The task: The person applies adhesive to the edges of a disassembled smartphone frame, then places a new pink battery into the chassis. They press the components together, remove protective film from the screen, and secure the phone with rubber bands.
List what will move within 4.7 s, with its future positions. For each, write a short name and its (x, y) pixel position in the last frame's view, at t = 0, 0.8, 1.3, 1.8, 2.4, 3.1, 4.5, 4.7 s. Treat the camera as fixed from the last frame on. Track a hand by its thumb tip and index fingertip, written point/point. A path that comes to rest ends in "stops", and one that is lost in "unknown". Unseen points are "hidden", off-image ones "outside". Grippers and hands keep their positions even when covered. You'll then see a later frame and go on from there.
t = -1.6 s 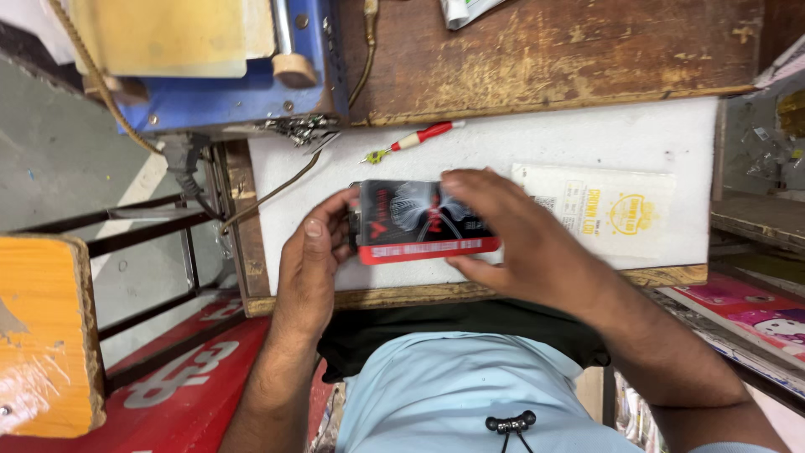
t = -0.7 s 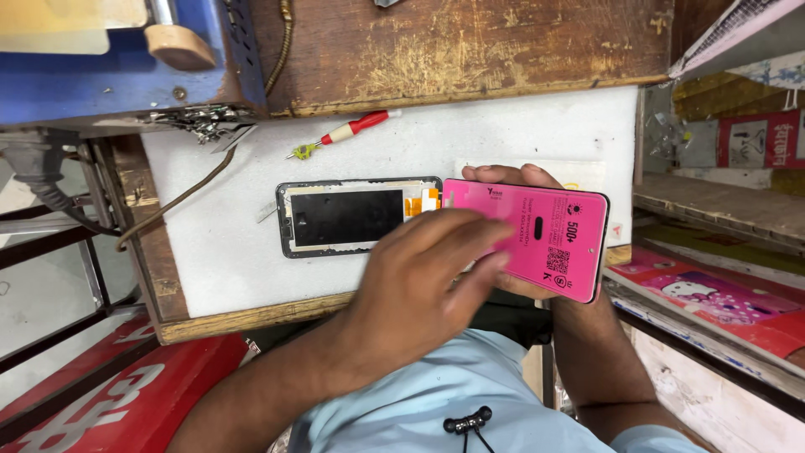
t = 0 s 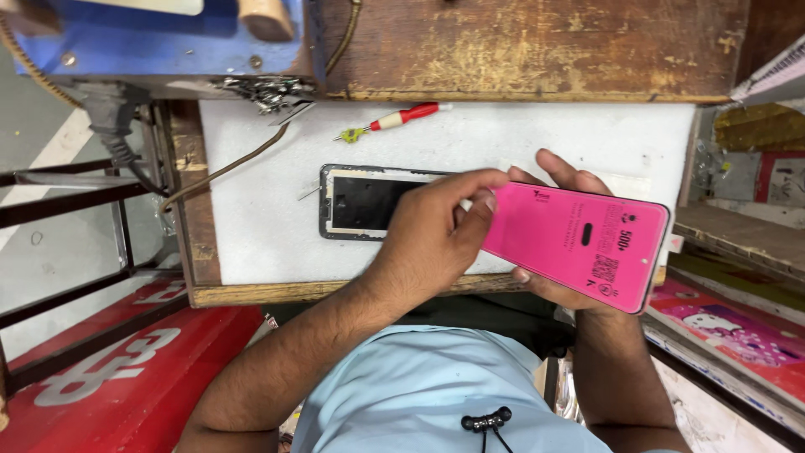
pink-backed phone screen: (572, 245) (579, 243) (575, 243) (571, 241) (585, 246) (584, 244) (608, 256) (595, 255)
clear protective film: (572, 245) (577, 243) (573, 244) (564, 251) (569, 246) (235, 274) hidden hidden
left hand: (491, 202)/(505, 178) (493, 223)/(508, 201) (511, 226)/(508, 222) (507, 254)/(512, 223) (502, 239)/(498, 236) (161, 266)/(170, 247) (422, 262)/(454, 194) (417, 263)/(445, 196)
right hand: (519, 274)/(578, 176) (520, 272)/(573, 180) (517, 271)/(573, 179) (603, 233)/(577, 152) (548, 289)/(585, 199) (525, 265)/(587, 184) (547, 270)/(625, 189) (540, 275)/(612, 186)

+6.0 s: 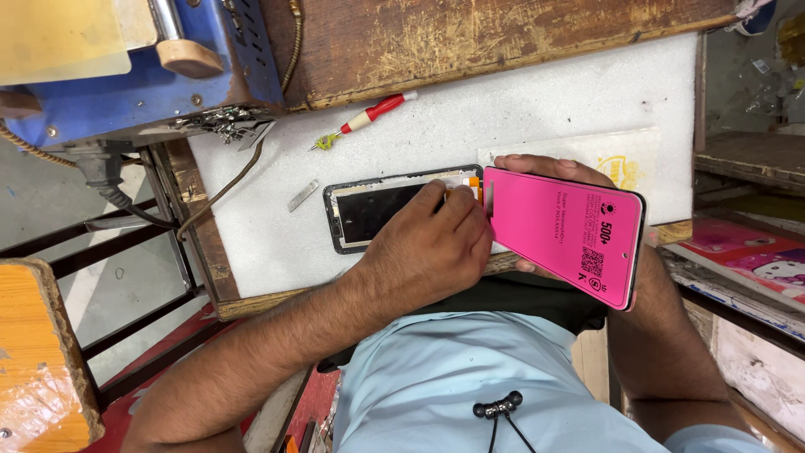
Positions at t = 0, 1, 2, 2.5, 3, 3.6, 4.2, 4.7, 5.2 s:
pink-backed phone screen: (563, 234) (569, 235) (571, 231) (570, 232) (563, 235) (557, 230) (561, 237) (581, 241) (576, 238)
glue tube with green nozzle: hidden hidden hidden hidden hidden outside (232, 290) (419, 215) (452, 201)
left hand: (471, 236)/(463, 228) (473, 243)/(466, 229) (466, 238)/(468, 222) (466, 193)/(458, 175) (14, 332)/(34, 320) outside (196, 276)/(213, 232) (394, 236)/(398, 194) (427, 220)/(441, 178)

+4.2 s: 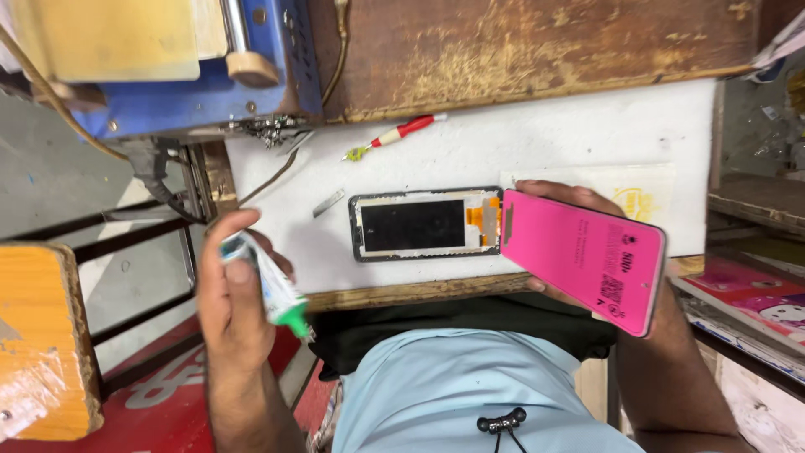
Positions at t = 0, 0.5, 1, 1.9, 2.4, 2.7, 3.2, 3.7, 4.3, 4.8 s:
pink-backed phone screen: (582, 258) (601, 263) (597, 261) (597, 261) (603, 262) (606, 260) (605, 258) (602, 254) (599, 255) (598, 249)
glue tube with green nozzle: (267, 284) (447, 228) (478, 217) (475, 214) (466, 216) (460, 216) (445, 216) (419, 213) (389, 215) (364, 214)
left hand: (238, 267)/(253, 228) (420, 246)/(432, 206) (451, 233)/(471, 195) (446, 235)/(463, 193) (437, 236)/(455, 195) (431, 239)/(450, 196) (411, 237)/(435, 198) (388, 235)/(407, 197) (362, 237)/(376, 201) (334, 237)/(348, 200)
right hand: (529, 277)/(572, 199) (538, 283)/(587, 200) (534, 282)/(584, 194) (537, 284)/(580, 193) (538, 284)/(585, 192) (540, 280)/(587, 193) (548, 282)/(589, 198) (539, 277)/(581, 188) (540, 278)/(580, 187) (550, 275)/(598, 189)

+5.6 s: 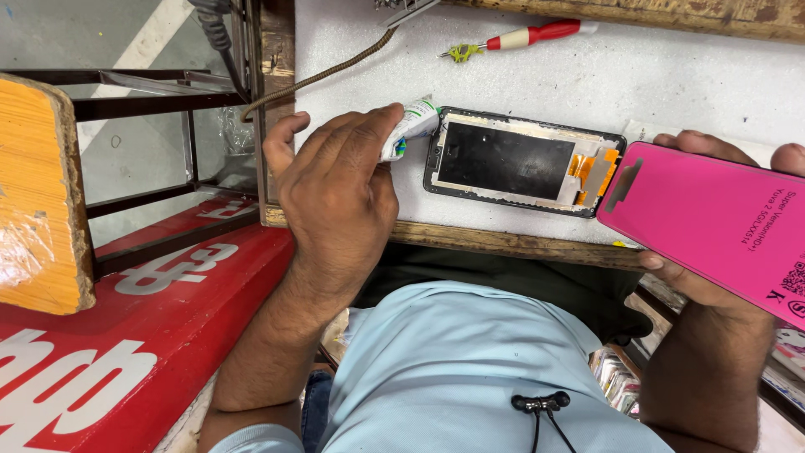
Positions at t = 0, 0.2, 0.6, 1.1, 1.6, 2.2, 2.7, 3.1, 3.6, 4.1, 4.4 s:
pink-backed phone screen: (707, 226) (707, 227) (710, 227) (707, 229) (704, 227) (703, 225) (759, 250) (752, 251) (745, 247) (770, 255) (773, 254)
glue tube with green nozzle: (410, 128) (393, 123) (391, 137) (407, 134) (406, 138) (398, 138) (373, 164) (424, 188) (496, 261) (553, 212) (570, 208)
left hand: (370, 153)/(394, 109) (354, 150)/(373, 101) (360, 154)/(374, 118) (365, 150)/(392, 111) (363, 156)/(392, 116) (351, 147)/(383, 107) (367, 160)/(363, 121) (423, 188)/(419, 156) (486, 271)/(503, 239) (537, 215)/(551, 186) (559, 214)/(573, 185)
right hand: (629, 245)/(720, 157) (645, 247)/(754, 152) (631, 244)/(709, 159) (635, 249)/(737, 154) (637, 251)/(717, 160) (636, 253)/(689, 162) (644, 268)/(779, 168) (646, 264)/(784, 166) (635, 250)/(769, 153) (655, 263)/(790, 161) (649, 265)/(791, 164)

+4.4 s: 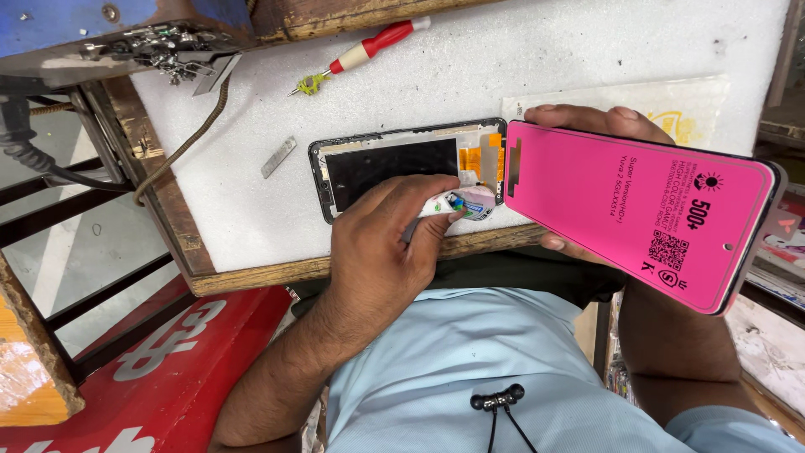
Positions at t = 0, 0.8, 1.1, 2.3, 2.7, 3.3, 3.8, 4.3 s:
pink-backed phone screen: (638, 211) (639, 213) (638, 210) (607, 204) (603, 199) (597, 193) stops
glue tube with green nozzle: (458, 203) (452, 206) (442, 207) (383, 221) (366, 226) (342, 227) (318, 234) (302, 236)
left hand: (451, 210)/(452, 179) (436, 211)/(444, 184) (423, 210)/(432, 185) (358, 224)/(369, 201) (332, 236)/(350, 206) (311, 238)/(327, 205) (287, 247)/(301, 216) (267, 249)/(282, 217)
right hand: (543, 243)/(614, 119) (545, 240)/(612, 118) (553, 241)/(615, 109) (547, 231)/(624, 114) (548, 225)/(592, 120) (547, 217)/(565, 125) (551, 222)/(565, 131) (547, 224)/(558, 139)

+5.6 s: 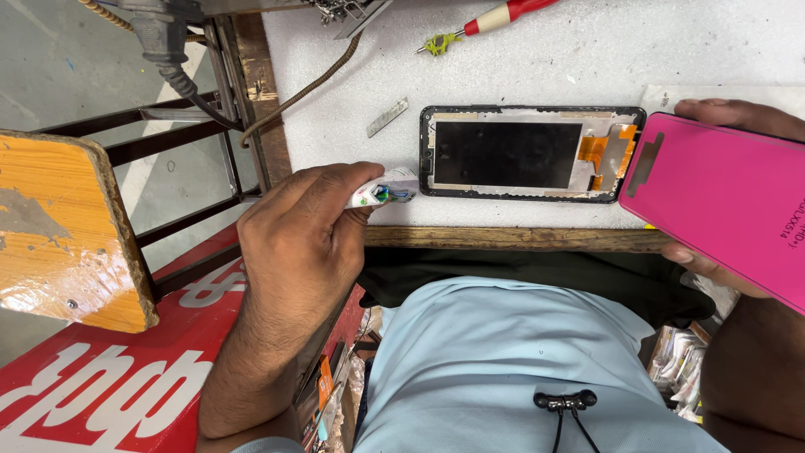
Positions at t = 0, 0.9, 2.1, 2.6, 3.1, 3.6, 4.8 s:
pink-backed phone screen: (720, 203) (716, 201) (734, 239) (611, 313) (626, 327) (605, 328) (603, 329)
black smartphone frame: (531, 154) (531, 154) (496, 152) (491, 136) (497, 118) stops
glue tube with green nozzle: (382, 191) (386, 195) (377, 174) (404, 81) (403, 92) (469, 153) (539, 201)
white packet with yellow logo: (729, 96) (729, 96) hidden (580, 213) (599, 195) (608, 191) (613, 204)
left hand: (357, 194)/(370, 168) (348, 201)/(375, 170) (343, 172)/(368, 156) (382, 84)/(393, 63) (397, 111)/(376, 72) (466, 162)/(456, 125) (524, 197)/(540, 171)
right hand: (645, 215)/(690, 121) (643, 226)/(677, 141) (723, 233)/(680, 205) (589, 306)/(577, 279) (584, 307)/(580, 277) (586, 323)/(589, 296) (606, 320)/(609, 303)

